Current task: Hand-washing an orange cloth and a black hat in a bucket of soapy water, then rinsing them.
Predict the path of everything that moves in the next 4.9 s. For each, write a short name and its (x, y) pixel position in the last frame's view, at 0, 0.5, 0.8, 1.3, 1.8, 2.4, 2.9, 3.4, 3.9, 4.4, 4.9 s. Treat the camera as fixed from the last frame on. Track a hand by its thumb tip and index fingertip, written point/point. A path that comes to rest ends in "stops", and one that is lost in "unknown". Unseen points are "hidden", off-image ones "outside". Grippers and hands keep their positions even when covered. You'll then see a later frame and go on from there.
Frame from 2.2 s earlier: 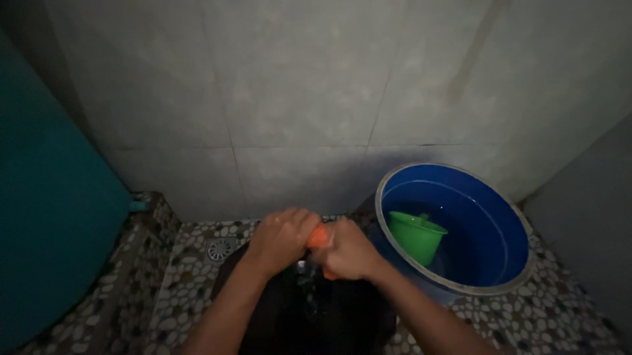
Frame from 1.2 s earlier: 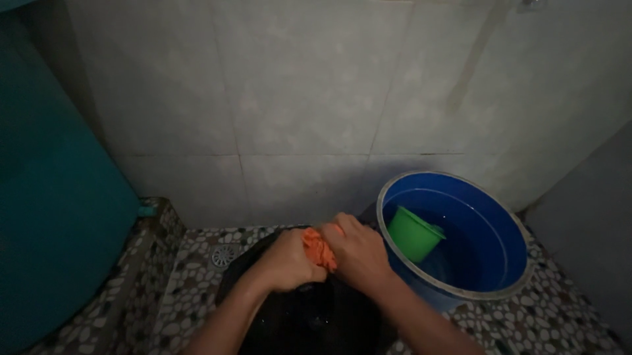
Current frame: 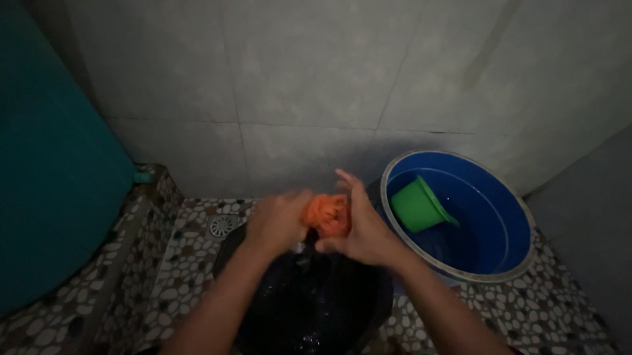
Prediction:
orange cloth: (328, 215) (326, 226) (333, 238) (331, 229) (326, 208) (316, 203) (327, 177) (358, 187) (384, 192) (398, 214) (445, 253)
left hand: (306, 220)/(311, 200) (321, 239)/(322, 222) (316, 233)/(315, 226) (321, 216)/(324, 205) (313, 223)/(313, 181) (307, 197)/(304, 182) (319, 196)/(323, 160) (340, 194)/(345, 160) (360, 205)/(375, 167) (363, 227)/(361, 186) (308, 311)/(305, 289)
right hand: (319, 247)/(339, 170) (335, 232)/(339, 213) (332, 254)/(333, 248) (326, 258)/(337, 253) (328, 230)/(340, 195) (323, 220)/(338, 157) (345, 199)/(360, 150) (358, 202)/(367, 174) (386, 209)/(398, 176) (410, 232)/(422, 208) (451, 270)/(470, 252)

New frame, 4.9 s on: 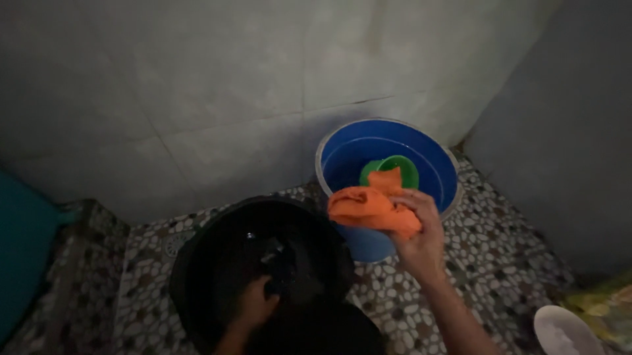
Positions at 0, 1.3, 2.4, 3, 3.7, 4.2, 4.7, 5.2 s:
orange cloth: (373, 207) (384, 265) (331, 259) (332, 252) (325, 261) (289, 229) (289, 193) (337, 190)
black hat: (279, 266) (276, 286) (258, 292) (264, 293) (254, 305) (219, 198) (196, 184) (210, 191)
left hand: (277, 295)/(270, 275) (266, 283)/(260, 274) (250, 302)/(259, 292) (249, 303)/(256, 289) (236, 320)/(242, 310) (219, 205)/(212, 205) (205, 191)/(194, 181) (218, 188)/(196, 177)
right hand: (382, 221)/(394, 200) (396, 272)/(406, 262) (347, 263)/(351, 247) (345, 259)/(350, 240) (341, 269)/(345, 243) (306, 207)/(305, 193) (289, 185)/(304, 150) (342, 168)/(347, 161)

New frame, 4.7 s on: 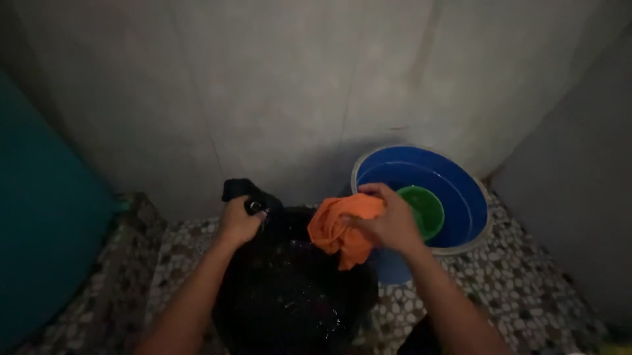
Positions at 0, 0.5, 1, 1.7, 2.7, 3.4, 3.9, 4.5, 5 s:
orange cloth: (345, 227) (390, 231) (361, 228) (351, 256) (389, 285) (367, 292) (368, 324) (359, 333) (348, 320)
black hat: (257, 205) (269, 213) (288, 230) (268, 221) (253, 218) (245, 232) (248, 232) (260, 247) (257, 243)
left hand: (265, 212)/(256, 202) (277, 211)/(259, 198) (285, 188)/(273, 202) (272, 188)/(263, 191) (242, 180)/(229, 170) (240, 190)/(226, 179) (242, 194)/(226, 181) (256, 201)/(241, 188) (259, 204)/(245, 191)
right hand: (347, 220)/(363, 191) (398, 212)/(401, 206) (362, 225)/(371, 211) (361, 236)/(355, 204) (372, 253)/(374, 234) (386, 286)/(393, 282) (381, 325)/(398, 314) (368, 322)/(374, 307) (373, 297)/(389, 285)

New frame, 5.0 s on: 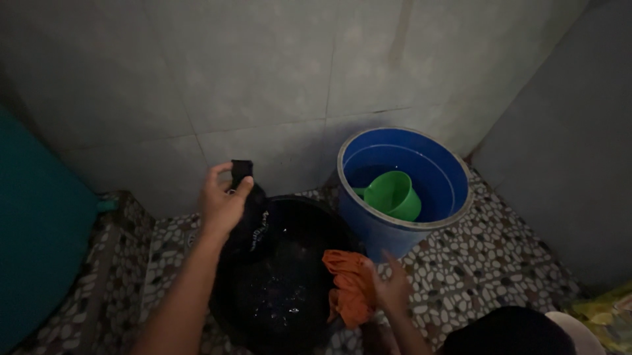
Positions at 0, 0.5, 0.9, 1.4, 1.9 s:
black hat: (251, 217) (256, 196) (263, 184) (259, 194) (271, 200)
left hand: (249, 179)/(234, 167) (242, 164)/(253, 170) (271, 211)/(255, 173) (259, 191)/(252, 195) (273, 208)/(264, 197)
right hand: (367, 262)/(381, 251) (263, 199)/(255, 159) (264, 168)/(265, 179) (246, 192)/(251, 172) (267, 177)/(290, 193)

